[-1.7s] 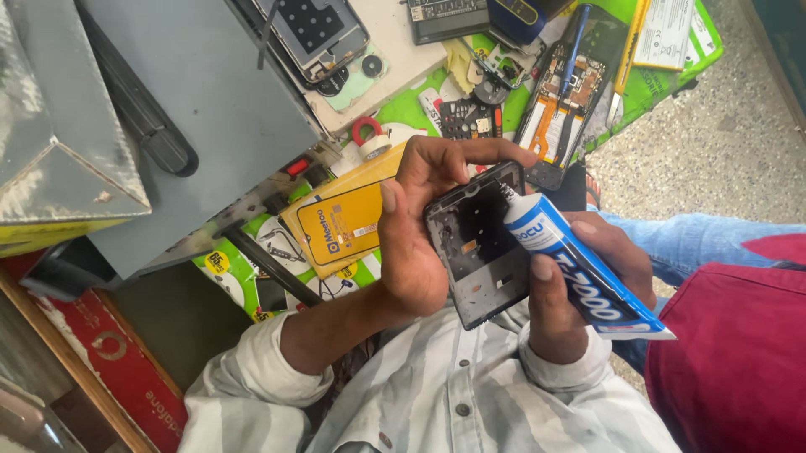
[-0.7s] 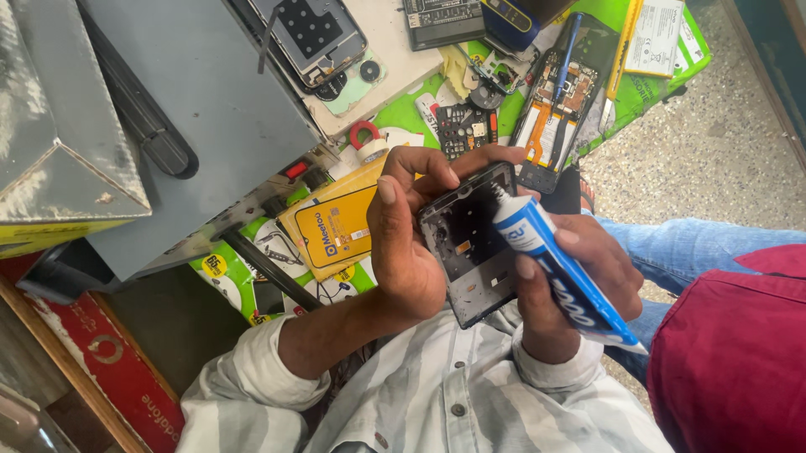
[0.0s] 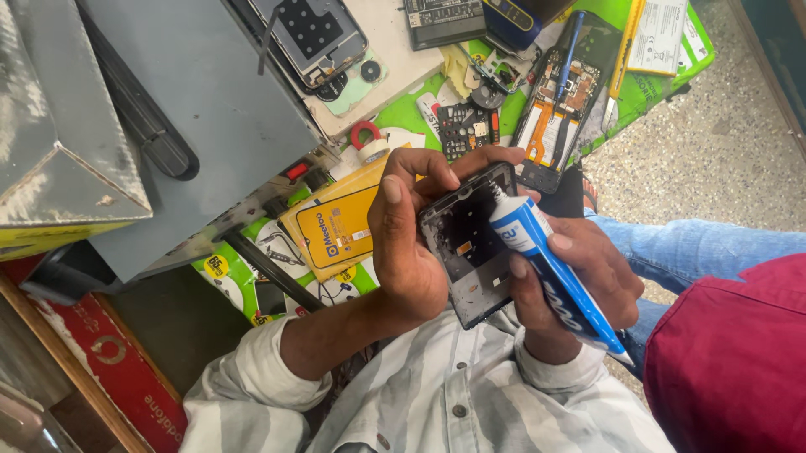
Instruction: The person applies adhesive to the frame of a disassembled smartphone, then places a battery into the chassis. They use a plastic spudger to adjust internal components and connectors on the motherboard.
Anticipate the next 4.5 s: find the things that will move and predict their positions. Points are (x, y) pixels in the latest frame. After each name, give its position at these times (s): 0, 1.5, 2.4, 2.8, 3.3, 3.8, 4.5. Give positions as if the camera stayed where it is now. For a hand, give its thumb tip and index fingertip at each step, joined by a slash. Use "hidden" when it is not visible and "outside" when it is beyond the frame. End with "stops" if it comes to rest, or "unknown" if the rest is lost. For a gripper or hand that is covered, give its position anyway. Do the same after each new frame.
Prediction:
black smartphone chassis: (476, 244) (474, 239) (462, 225) (452, 215) (438, 208) (420, 203) (412, 192)
blue and white adhesive tube: (554, 273) (559, 263) (552, 262) (548, 260) (545, 259) (537, 259) (540, 264)
left hand: (382, 175)/(447, 192) (393, 168)/(443, 183) (384, 159)/(428, 170) (366, 146)/(413, 160) (346, 139)/(394, 150) (320, 139)/(374, 147) (298, 134)/(356, 139)
right hand: (522, 246)/(557, 231) (529, 230)/(564, 215) (522, 227)/(547, 213) (520, 223)/(543, 208) (516, 229)/(535, 217) (508, 228)/(527, 216) (510, 232)/(531, 219)

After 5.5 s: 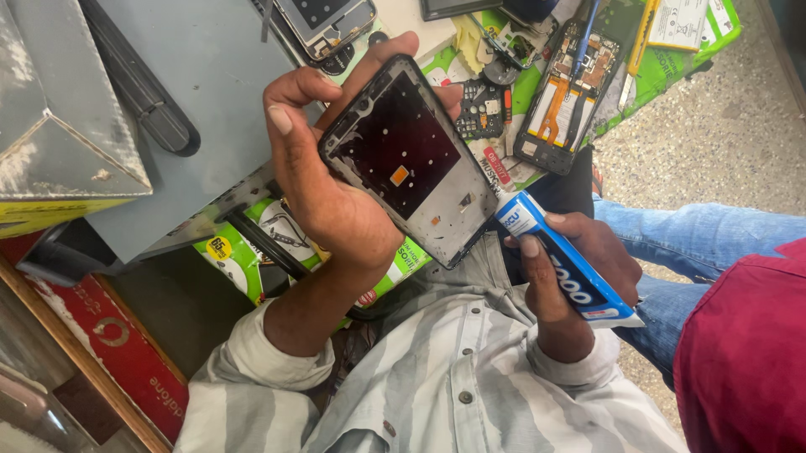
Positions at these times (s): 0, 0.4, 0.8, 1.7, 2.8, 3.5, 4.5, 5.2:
black smartphone chassis: (409, 162) (403, 158) (403, 156) (381, 150) (381, 153) (363, 155) (282, 177) (319, 200)
blue and white adhesive tube: (564, 260) (567, 265) (572, 270) (614, 270) (577, 271) (555, 141) (400, 48) (400, 48)
left hand: (275, 110)/(331, 102) (263, 113)/(315, 102) (262, 110)/(312, 99) (221, 115)/(281, 111) (228, 126)/(279, 106) (187, 129)/(257, 109) (122, 164)/(139, 90) (190, 159)/(237, 102)
right hand: (531, 234)/(550, 218) (535, 236)/(553, 222) (539, 238)/(557, 226) (583, 245)/(597, 230) (541, 243)/(561, 232) (522, 133)/(526, 110) (429, 229)/(385, 164) (586, 256)/(526, 192)

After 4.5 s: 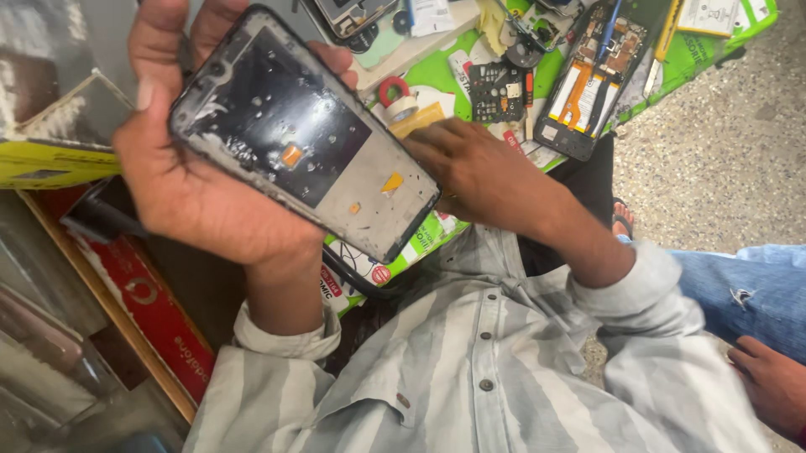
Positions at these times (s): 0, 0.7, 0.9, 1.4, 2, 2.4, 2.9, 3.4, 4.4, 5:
black smartphone chassis: (302, 136) (338, 155) (364, 163) (391, 109) (392, 122) (420, 124) (443, 129) (523, 156) (540, 171) (538, 178)
replacement screen with yellow back: hidden (577, 183) (622, 140) (610, 168) (657, 170) (586, 195) (544, 198) (580, 153) (549, 172) (549, 178)
left hand: (152, 111)/(170, 39) (217, 104)/(263, 51) (280, 70)/(312, 27) (302, 70)/outside (286, 106)/(314, 25) (350, 98)/(368, 33) (418, 115)/(414, 47) (513, 239)/(506, 102) (531, 286)/(520, 139) (525, 293)/(505, 166)
right hand: (444, 208)/(403, 140) (603, 234)/(545, 167) (709, 146)/(615, 110) (553, 209)/(642, 131) (705, 201)/(636, 123) (560, 246)/(594, 145) (501, 254)/(553, 150) (551, 232)/(622, 111) (528, 251)/(562, 150) (528, 263)/(559, 167)

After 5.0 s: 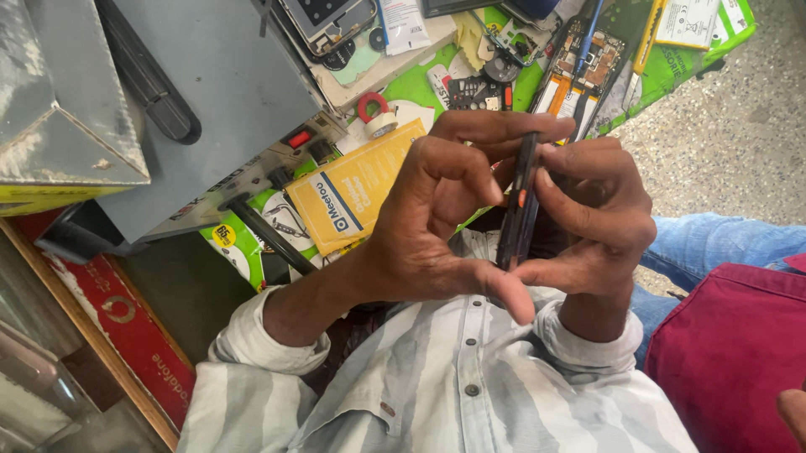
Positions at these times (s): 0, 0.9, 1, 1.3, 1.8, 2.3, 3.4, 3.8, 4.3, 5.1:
black smartphone chassis: (514, 201) (461, 139) (465, 139) (469, 142) (461, 142) (460, 158) (471, 180) (484, 177) (341, 203) (380, 214)
replacement screen with yellow back: (524, 201) (466, 132) (468, 132) (473, 135) (465, 135) (460, 156) (470, 188) hidden hidden hidden
left hand: (499, 319)/(477, 193) (321, 123)/(335, 89) (324, 124)/(338, 90) (324, 119)/(342, 91) (309, 97)/(357, 78) (379, 129)/(330, 69) (401, 174)/(330, 128) (347, 231)/(271, 175) (325, 277)/(296, 254) (359, 262)/(345, 196)
right hand: (507, 282)/(536, 187) (566, 224)/(619, 168) (567, 219)/(600, 171) (569, 215)/(577, 184) (548, 215)/(565, 193) (609, 177)/(631, 120) (559, 186)/(582, 161) (568, 165)/(584, 166) (412, 195)/(395, 197) (394, 243)/(378, 223)

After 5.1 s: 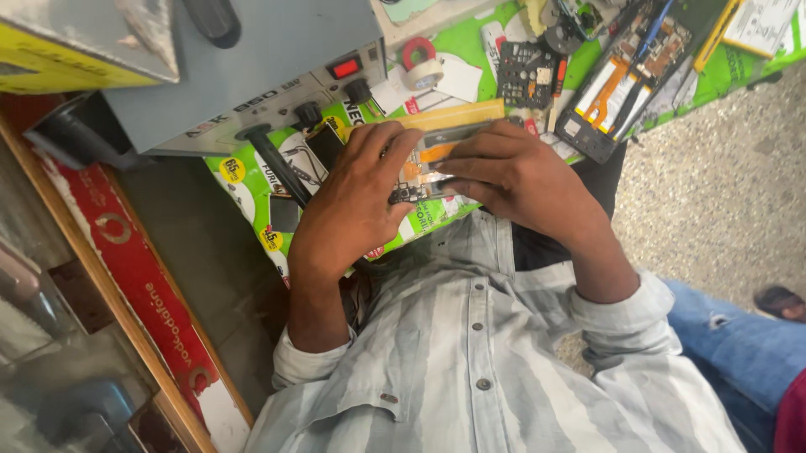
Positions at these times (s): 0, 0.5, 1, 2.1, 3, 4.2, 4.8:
left hand: (409, 210)/(416, 133) (416, 205)/(428, 128) (414, 201)/(423, 125) (420, 201)/(427, 122) (418, 201)/(422, 127) (416, 198)/(417, 169) (416, 195)/(416, 167)
right hand: (455, 195)/(445, 170) (451, 185)/(443, 166) (453, 193)/(429, 173) (451, 195)/(431, 171) (448, 200)/(439, 188) (477, 189)/(444, 177) (472, 191)/(444, 172)

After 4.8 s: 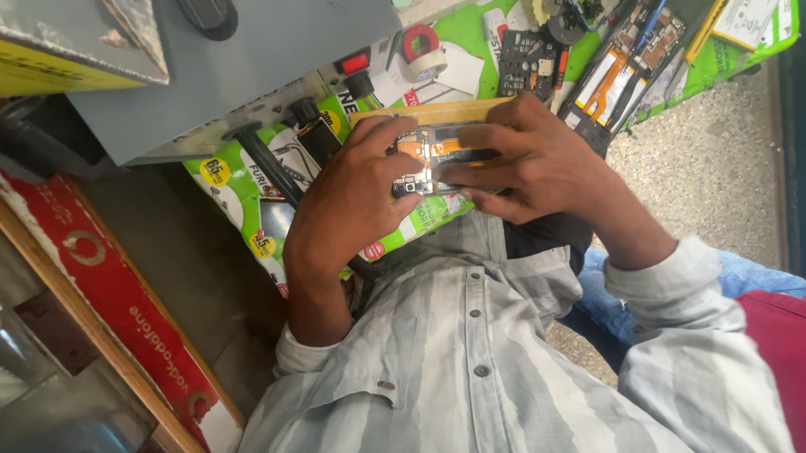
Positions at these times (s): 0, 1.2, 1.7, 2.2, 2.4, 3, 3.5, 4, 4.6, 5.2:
black smartphone chassis: (453, 157) (459, 168) (451, 167) (465, 173) (469, 161) (469, 161) (469, 161) (465, 169) (455, 168) (451, 167)
white phone battery with yellow edges: (746, 20) (746, 20) (735, 46) (726, 159) (600, 205) (589, 237) (539, 188) (686, 97) (475, 166) (471, 167)
left hand: (418, 201)/(420, 171) (435, 204)/(440, 139) (425, 217)/(441, 123) (471, 216)/(470, 129) (543, 227)/(577, 183) (540, 241)/(582, 226) (535, 205)/(516, 178) (439, 203)/(413, 128) (415, 216)/(417, 145) (417, 214)/(424, 151)
right hand: (476, 196)/(448, 177) (748, 113)/(779, 113) (748, 36)/(778, 23) (713, 141)/(718, 146) (616, 221)/(609, 212) (591, 216)/(592, 222) (531, 203)/(568, 156) (673, 126)/(700, 101) (490, 172)/(498, 139) (474, 186)/(460, 154)

